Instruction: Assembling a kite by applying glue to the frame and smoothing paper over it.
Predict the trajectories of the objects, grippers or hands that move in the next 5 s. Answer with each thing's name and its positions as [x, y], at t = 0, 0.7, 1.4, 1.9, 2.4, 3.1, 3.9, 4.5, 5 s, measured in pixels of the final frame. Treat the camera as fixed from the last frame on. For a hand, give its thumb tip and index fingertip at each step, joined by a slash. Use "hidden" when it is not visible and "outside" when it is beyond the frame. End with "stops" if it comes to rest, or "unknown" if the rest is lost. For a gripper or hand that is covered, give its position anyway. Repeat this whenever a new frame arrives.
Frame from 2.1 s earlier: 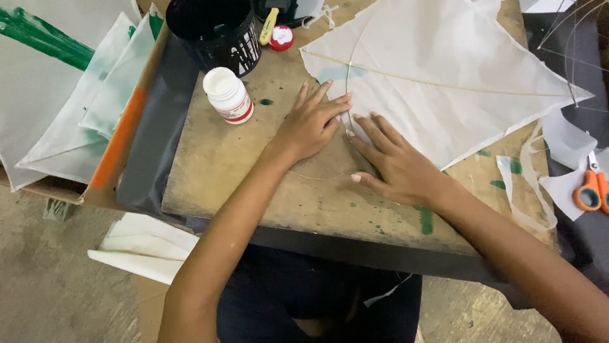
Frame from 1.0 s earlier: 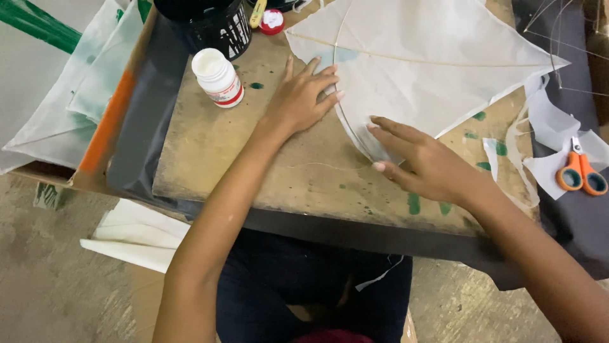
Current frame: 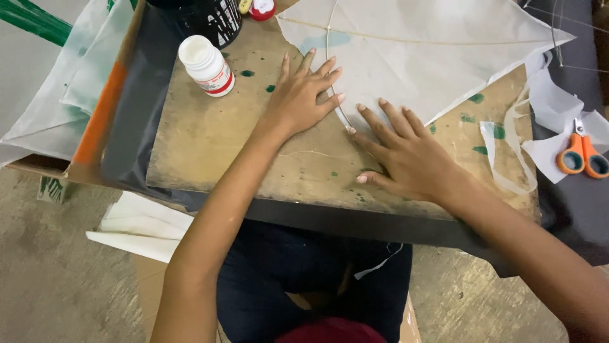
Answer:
white paper kite with bamboo frame: [411, 41] [414, 41] [415, 39] [413, 38] [405, 32] [403, 25] [401, 23] stops
left hand: [345, 96]/[341, 69] [345, 96]/[341, 71] [345, 95]/[343, 68] [353, 103]/[351, 80] [360, 124]/[361, 115] [370, 124]/[376, 103] [369, 108]/[378, 100] [375, 121]/[381, 118] [381, 120]/[380, 116]
right hand: [358, 181]/[348, 131] [390, 188]/[377, 148] [396, 173]/[379, 140] [376, 121]/[366, 90] [404, 95]/[388, 63] [401, 144]/[384, 109] [395, 132]/[401, 87] [405, 129]/[403, 85] [405, 125]/[401, 86]

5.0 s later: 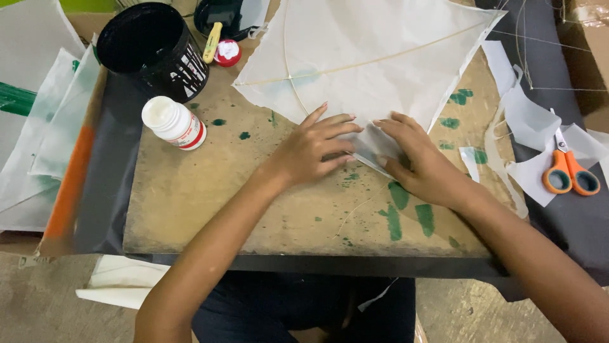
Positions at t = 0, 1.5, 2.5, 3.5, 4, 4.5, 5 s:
left hand: [358, 161]/[356, 155] [322, 134]/[330, 127] [314, 146]/[319, 134] [319, 142]/[325, 128] [319, 146]/[325, 124] [283, 114]/[291, 106] [145, 126]/[150, 125]
right hand: [383, 163]/[373, 125] [386, 171]/[373, 129] [342, 150]/[336, 102] [350, 150]/[338, 121] [346, 146]/[335, 119] [321, 135]/[309, 109] [204, 141]/[180, 114]

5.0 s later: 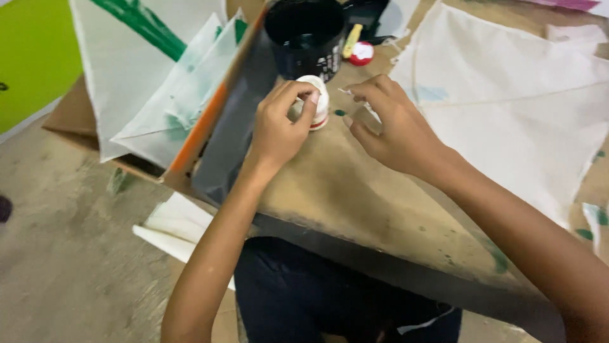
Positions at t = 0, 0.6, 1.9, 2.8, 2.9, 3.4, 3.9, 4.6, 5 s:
white glue jar with red label: [311, 102] [327, 113] [338, 128] [337, 127] [335, 126] [309, 108] stops
left hand: [314, 94]/[317, 94] [317, 81]/[336, 94] [347, 104]/[343, 117] [337, 100]/[344, 111] [329, 96]/[340, 108] [312, 86]/[320, 72] [392, 122]/[394, 117] [404, 117]/[415, 91] [375, 113]/[394, 87]
right hand: [353, 121]/[347, 92] [347, 150]/[337, 127] [355, 184]/[353, 152] [351, 178]/[352, 148] [356, 177]/[352, 143] [376, 143]/[354, 122] [442, 165]/[420, 130] [450, 186]/[431, 150] [437, 167]/[424, 134]

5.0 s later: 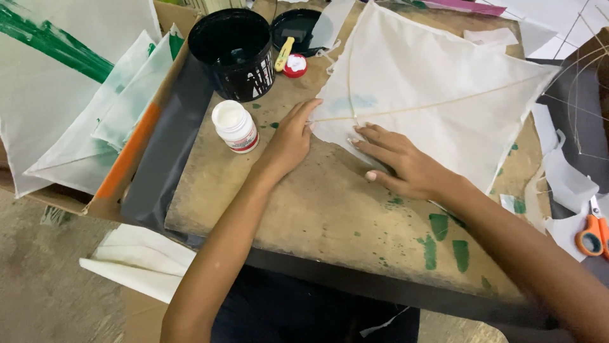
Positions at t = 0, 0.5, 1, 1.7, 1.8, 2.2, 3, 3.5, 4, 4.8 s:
white paper kite with bamboo frame: [426, 106] [437, 114] [439, 114] [440, 114] [440, 113] [439, 115] stops
left hand: [306, 125]/[321, 98] [310, 124]/[321, 116] [309, 120]/[315, 117] stops
right hand: [365, 174]/[353, 143] [350, 175]/[340, 141] [328, 161]/[322, 127] [325, 162]/[321, 133] [324, 163]/[320, 132] [340, 171]/[337, 144] [381, 203]/[373, 168] [385, 214]/[376, 164] [376, 217]/[371, 162] [412, 223]/[406, 184]

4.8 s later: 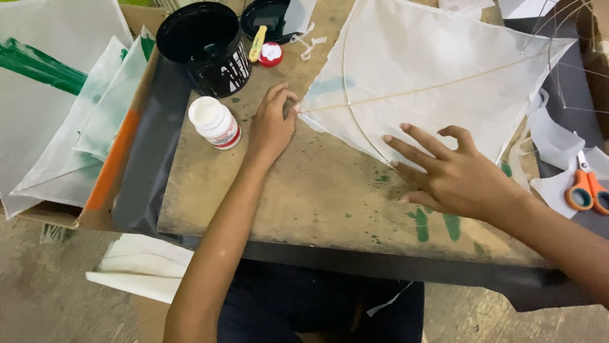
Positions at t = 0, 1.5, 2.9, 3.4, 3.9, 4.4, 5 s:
left hand: [295, 109]/[295, 105] [362, 145]/[362, 143] [350, 138]/[348, 123] [352, 135]/[353, 109] [388, 148]/[375, 113] [392, 147]/[379, 110] [347, 153]/[351, 128]
right hand: [402, 198]/[393, 160] [401, 164]/[399, 137] [420, 158]/[404, 132] [411, 158]/[404, 124] [403, 157]/[403, 123] [399, 153]/[402, 123] [403, 156]/[404, 125]

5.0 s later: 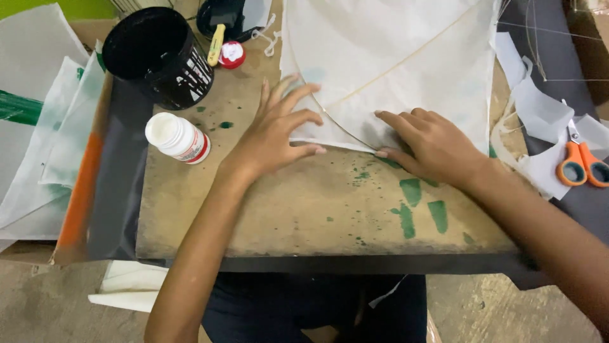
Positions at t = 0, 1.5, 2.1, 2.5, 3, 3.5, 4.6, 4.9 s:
white paper kite with bamboo frame: [386, 72] [372, 77] [373, 75] [370, 75] [369, 75] [368, 73] [370, 78] [370, 78]
left hand: [321, 154]/[322, 128] [288, 165]/[285, 156] [284, 154]/[278, 141] [290, 153]/[288, 130] [289, 145]/[282, 108] [291, 145]/[277, 98] [296, 166]/[281, 102] [291, 166]/[282, 102]
right hand: [381, 150]/[378, 116] [311, 156]/[300, 124] [310, 153]/[298, 123] [309, 152]/[297, 121] [307, 153]/[298, 114] [310, 144]/[300, 111] [325, 163]/[317, 129] [325, 162]/[316, 128]

